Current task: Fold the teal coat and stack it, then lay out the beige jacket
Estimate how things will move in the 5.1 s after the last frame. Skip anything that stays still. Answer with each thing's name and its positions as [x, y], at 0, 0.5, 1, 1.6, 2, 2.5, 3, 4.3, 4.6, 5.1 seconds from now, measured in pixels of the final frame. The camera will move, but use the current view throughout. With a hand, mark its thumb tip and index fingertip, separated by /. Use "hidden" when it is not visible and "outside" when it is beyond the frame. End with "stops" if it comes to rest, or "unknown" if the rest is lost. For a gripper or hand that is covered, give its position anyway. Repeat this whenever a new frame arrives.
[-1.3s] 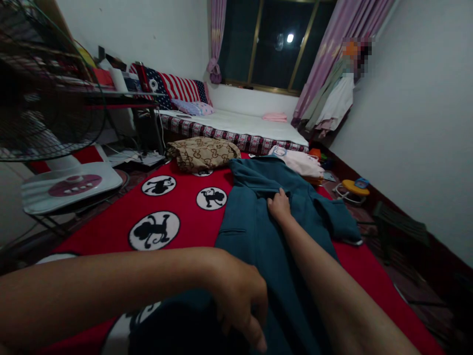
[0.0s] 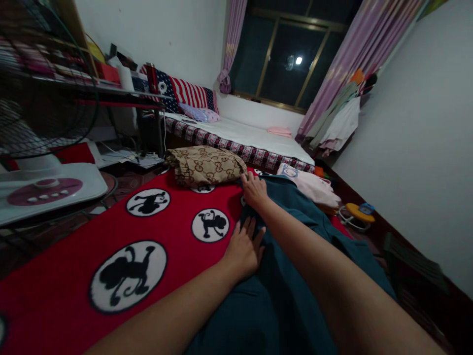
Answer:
teal coat: [285, 261] [280, 255] [282, 259] [289, 272] [287, 270] [285, 271] [284, 298] outside [303, 316] [296, 294]
left hand: [265, 246]/[264, 229] [263, 245]/[266, 219] [264, 246]/[264, 226] stops
right hand: [244, 185]/[243, 175] [264, 182]/[263, 181] [267, 189]/[272, 188] [316, 227]/[315, 218] [294, 212]/[298, 210] [292, 217]/[290, 214] [285, 290]/[264, 273] [285, 321]/[271, 293] [294, 328]/[273, 301] [276, 329]/[263, 310]

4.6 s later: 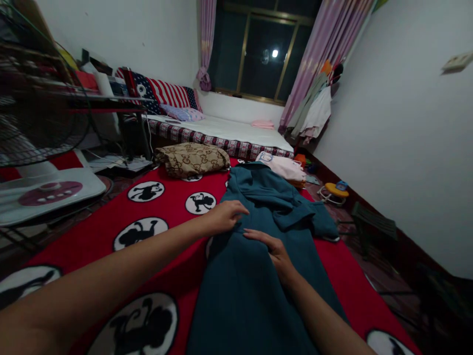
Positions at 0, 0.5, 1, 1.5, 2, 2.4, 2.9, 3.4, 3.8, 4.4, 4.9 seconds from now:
teal coat: [265, 242] [266, 238] [265, 237] [264, 241] [265, 243] [261, 241] [262, 242] [261, 240] [263, 239] [261, 236] [260, 231]
left hand: [241, 215]/[250, 215] [253, 196]/[254, 193] [256, 217]/[258, 200] [254, 226]/[252, 211] [254, 226]/[252, 211] [225, 196]/[227, 191] [232, 203]/[236, 200] [221, 193]/[226, 192] [233, 203]/[230, 195] [232, 190]/[230, 184] [231, 179]/[234, 177]
right hand: [256, 245]/[244, 236] [248, 253]/[239, 244] [244, 252]/[237, 246] [304, 222]/[293, 205] [318, 205]/[312, 201] [320, 192]/[310, 190] [271, 244]/[261, 234] [263, 212]/[261, 216] [241, 231]/[240, 218] [244, 227]/[243, 224] [235, 240]/[230, 237]

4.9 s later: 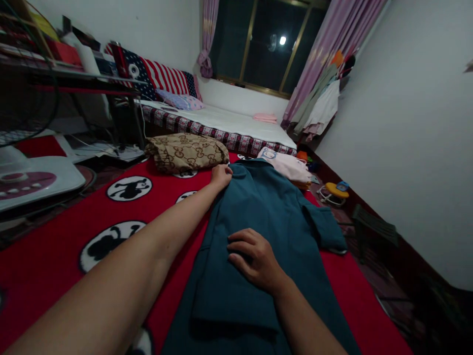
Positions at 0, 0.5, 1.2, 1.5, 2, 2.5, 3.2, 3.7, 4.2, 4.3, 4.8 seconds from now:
teal coat: [260, 242] [260, 245] [257, 242] [262, 237] [259, 239] [236, 233] [238, 248] [244, 247] [241, 251] stops
left hand: [229, 177]/[233, 176] [247, 216]/[250, 202] [223, 227]/[224, 208] [226, 234]/[229, 225] [226, 228]/[236, 215] [209, 212]/[209, 200] [234, 270]/[245, 237] [261, 252]/[263, 227] [255, 244]/[261, 235] [250, 240]/[257, 233] [250, 247]/[258, 248]
right hand: [231, 256]/[225, 251] [232, 252]/[225, 250] [231, 188]/[231, 187] [218, 184]/[233, 177] [242, 179]/[243, 179] [216, 175]/[225, 168] [228, 339]/[218, 305] [296, 227]/[311, 217] [329, 151]/[316, 152] [288, 161]/[281, 155] [309, 310]/[308, 286]

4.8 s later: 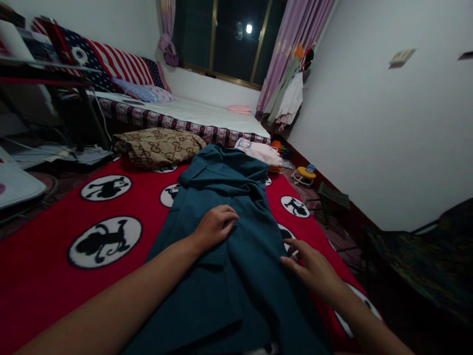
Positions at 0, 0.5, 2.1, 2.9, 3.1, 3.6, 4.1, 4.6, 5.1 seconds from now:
teal coat: [228, 229] [225, 230] [215, 225] [224, 221] [224, 220] [208, 221] [210, 216] [212, 209] [214, 208]
left hand: [234, 221]/[241, 221] outside/[223, 314] [217, 156]/[222, 154] [249, 186]/[244, 173] [242, 185]/[243, 181] [215, 159]/[216, 156] [237, 206]/[239, 201] [237, 205]/[233, 208] [236, 206]/[233, 208]
right hand: [282, 256]/[282, 242] [282, 271]/[281, 248] [250, 291]/[247, 238] [277, 304]/[259, 261] [280, 296]/[265, 258] [182, 340]/[175, 266] [219, 239]/[213, 243] [262, 165]/[247, 159] [250, 154]/[256, 157]

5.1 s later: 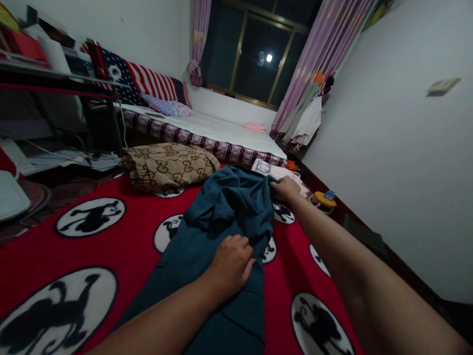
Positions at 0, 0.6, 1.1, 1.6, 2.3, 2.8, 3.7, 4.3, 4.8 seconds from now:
teal coat: [222, 251] [222, 249] [218, 266] [211, 293] [209, 299] [217, 266] [215, 277] [207, 278] [213, 295]
left hand: [253, 259]/[249, 261] [253, 261]/[249, 261] [251, 248]/[247, 254] [239, 232]/[240, 234] [243, 246]/[243, 231] [264, 295]/[271, 273] [222, 216]/[226, 214] [209, 192]/[205, 191] outside
right hand: [271, 182]/[278, 185] [263, 188]/[260, 184] [258, 206]/[258, 196] outside/[209, 338] outside [272, 219]/[274, 219] [228, 246]/[237, 227] [229, 247]/[236, 230] [273, 236]/[262, 230]

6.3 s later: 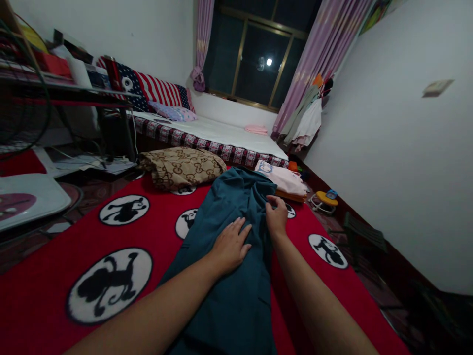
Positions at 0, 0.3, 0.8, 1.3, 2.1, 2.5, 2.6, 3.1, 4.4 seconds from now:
teal coat: [231, 251] [232, 246] [234, 244] [230, 260] [225, 282] [224, 283] [223, 283] [229, 301] [255, 307]
left hand: [249, 245]/[253, 226] [249, 243]/[249, 219] [254, 243]/[252, 221] [248, 238]/[247, 219] [239, 250]/[254, 250] [263, 270]/[273, 285] [256, 266]/[266, 278] [256, 236]/[263, 237] outside
right hand: [268, 203]/[266, 197] [257, 192]/[260, 189] [265, 196]/[264, 197] [250, 219]/[253, 204] [286, 304]/[275, 298] outside outside outside outside

